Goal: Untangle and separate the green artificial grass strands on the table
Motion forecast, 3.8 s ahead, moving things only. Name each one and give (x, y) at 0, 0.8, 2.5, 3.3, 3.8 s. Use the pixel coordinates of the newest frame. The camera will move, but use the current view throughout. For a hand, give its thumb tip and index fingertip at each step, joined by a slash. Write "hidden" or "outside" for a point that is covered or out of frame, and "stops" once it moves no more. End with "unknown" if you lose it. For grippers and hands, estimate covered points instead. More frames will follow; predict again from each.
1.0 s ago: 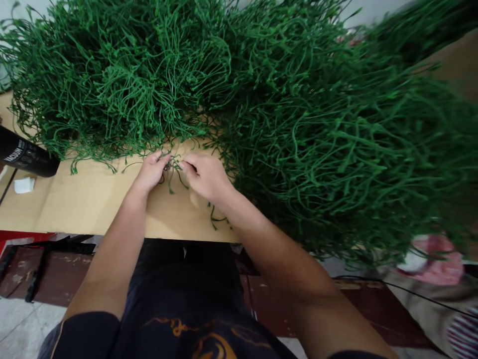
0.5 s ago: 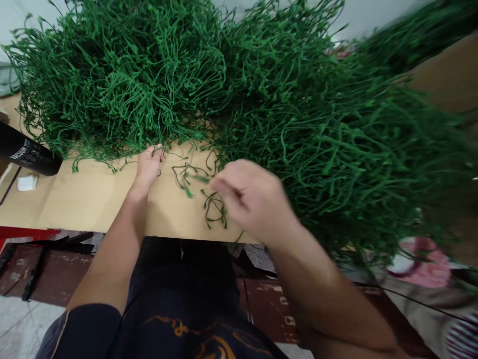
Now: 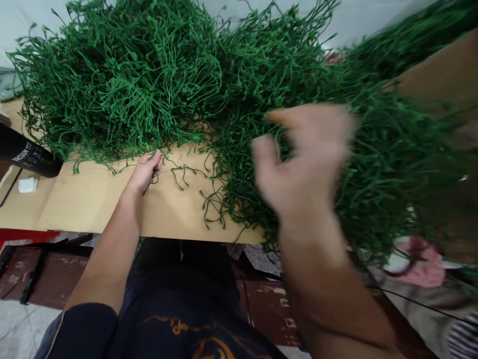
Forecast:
small tangle of green grass strands: (159, 164) (159, 169) (170, 171) (153, 175) (137, 256)
left hand: (162, 149)/(156, 167) (161, 148)/(159, 164) (178, 172)/(178, 172) (157, 151)/(154, 168) (134, 263)/(137, 255)
right hand: (218, 158)/(220, 133) (176, 176)/(183, 188) (174, 155)/(173, 160) (272, 122)/(255, 142) unknown

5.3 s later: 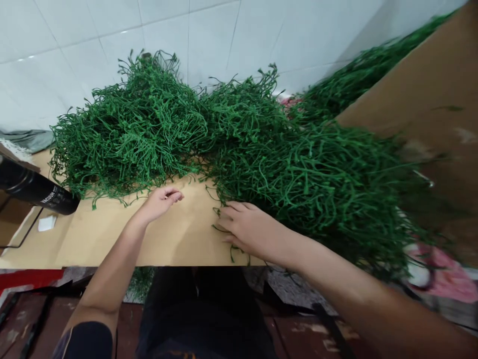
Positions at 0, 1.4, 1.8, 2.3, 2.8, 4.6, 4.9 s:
tangled bunch of green grass strands: hidden hidden hidden (186, 191) (202, 210) (191, 203) (187, 209)
left hand: (180, 196)/(181, 200) (157, 183)/(157, 167) (156, 158)/(152, 150) (179, 188)/(184, 185) (202, 219)/(202, 198) (182, 196)/(181, 200) (182, 197)/(180, 202)
right hand: (222, 233)/(219, 224) (186, 218)/(187, 227) (313, 146)/(316, 126) (213, 207)/(211, 188) (213, 210)/(206, 204) (201, 210)/(210, 195) (197, 208)/(205, 216)

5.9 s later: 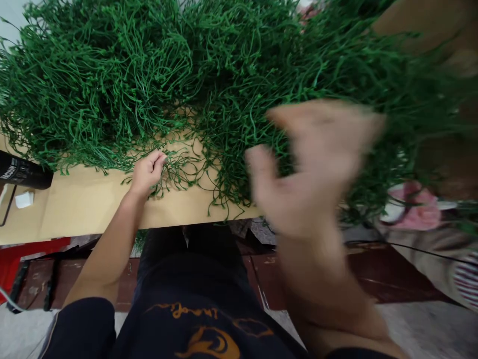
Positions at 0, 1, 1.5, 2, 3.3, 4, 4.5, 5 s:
left hand: (164, 157)/(163, 164) (168, 159)/(169, 167) (160, 153)/(160, 162) (163, 148)/(165, 155) (167, 164)/(165, 171) (169, 162)/(171, 168) (168, 163)/(169, 172) (171, 163)/(169, 173)
right hand: (241, 158)/(237, 131) (197, 166)/(205, 179) unknown

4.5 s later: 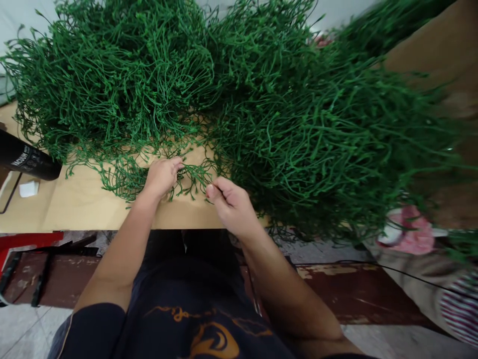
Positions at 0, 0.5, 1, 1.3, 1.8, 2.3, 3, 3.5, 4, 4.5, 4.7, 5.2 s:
tangled bunch of green grass strands: (187, 175) (184, 172) (184, 173) (184, 175) (168, 165) (179, 171) (181, 175) (167, 165) (176, 170) (179, 171) stops
single green grass strand: hidden hidden hidden hidden hidden hidden (198, 167) (324, 195) hidden hidden hidden hidden
left hand: (180, 165)/(180, 175) (183, 166)/(180, 176) (183, 166)/(176, 178) (178, 164)/(177, 172) (159, 155)/(159, 165) (174, 163)/(169, 173) (176, 163)/(177, 170) (159, 155)/(161, 163) (171, 158)/(173, 169) (176, 163)/(171, 176) (177, 163)/(174, 177) (175, 161)/(174, 171)
right hand: (208, 187)/(212, 201) (215, 175)/(211, 180) (219, 176)/(214, 178) (211, 192)/(215, 202) (276, 245)/(269, 251) (227, 170)/(234, 141) (209, 164)/(204, 181) (349, 180)/(306, 200) (315, 151)/(283, 144) (186, 166)/(188, 173) (200, 158)/(201, 165) (197, 165)/(196, 173)

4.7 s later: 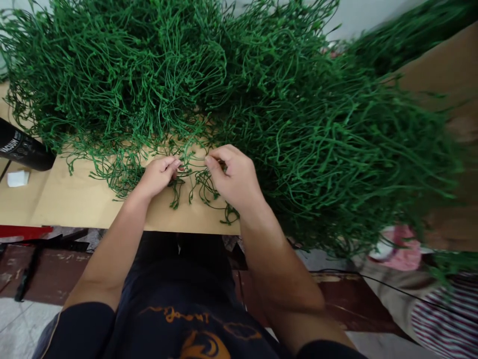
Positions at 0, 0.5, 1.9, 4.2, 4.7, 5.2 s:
tangled bunch of green grass strands: (181, 172) (182, 173) (172, 169) (173, 173) (164, 165) (167, 168)
left hand: (179, 163)/(175, 176) (177, 160)/(174, 170) (170, 156)/(168, 168) (172, 155)/(167, 169) (160, 147)/(159, 159) (162, 151)/(166, 156)

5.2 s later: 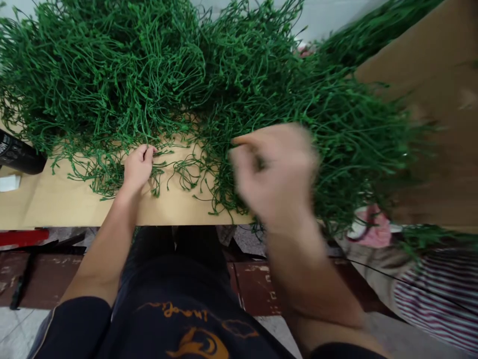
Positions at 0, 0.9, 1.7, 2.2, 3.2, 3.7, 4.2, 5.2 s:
tangled bunch of green grass strands: (158, 166) (168, 159) (156, 159) (167, 162) (165, 164) (148, 157) (170, 165) (165, 163)
left hand: (151, 150)/(156, 155) (169, 150)/(162, 158) (152, 141)/(146, 156) (171, 152)/(163, 164) (167, 149)/(157, 163) (146, 143)/(142, 158) (173, 153)/(164, 166) (165, 146)/(158, 157)

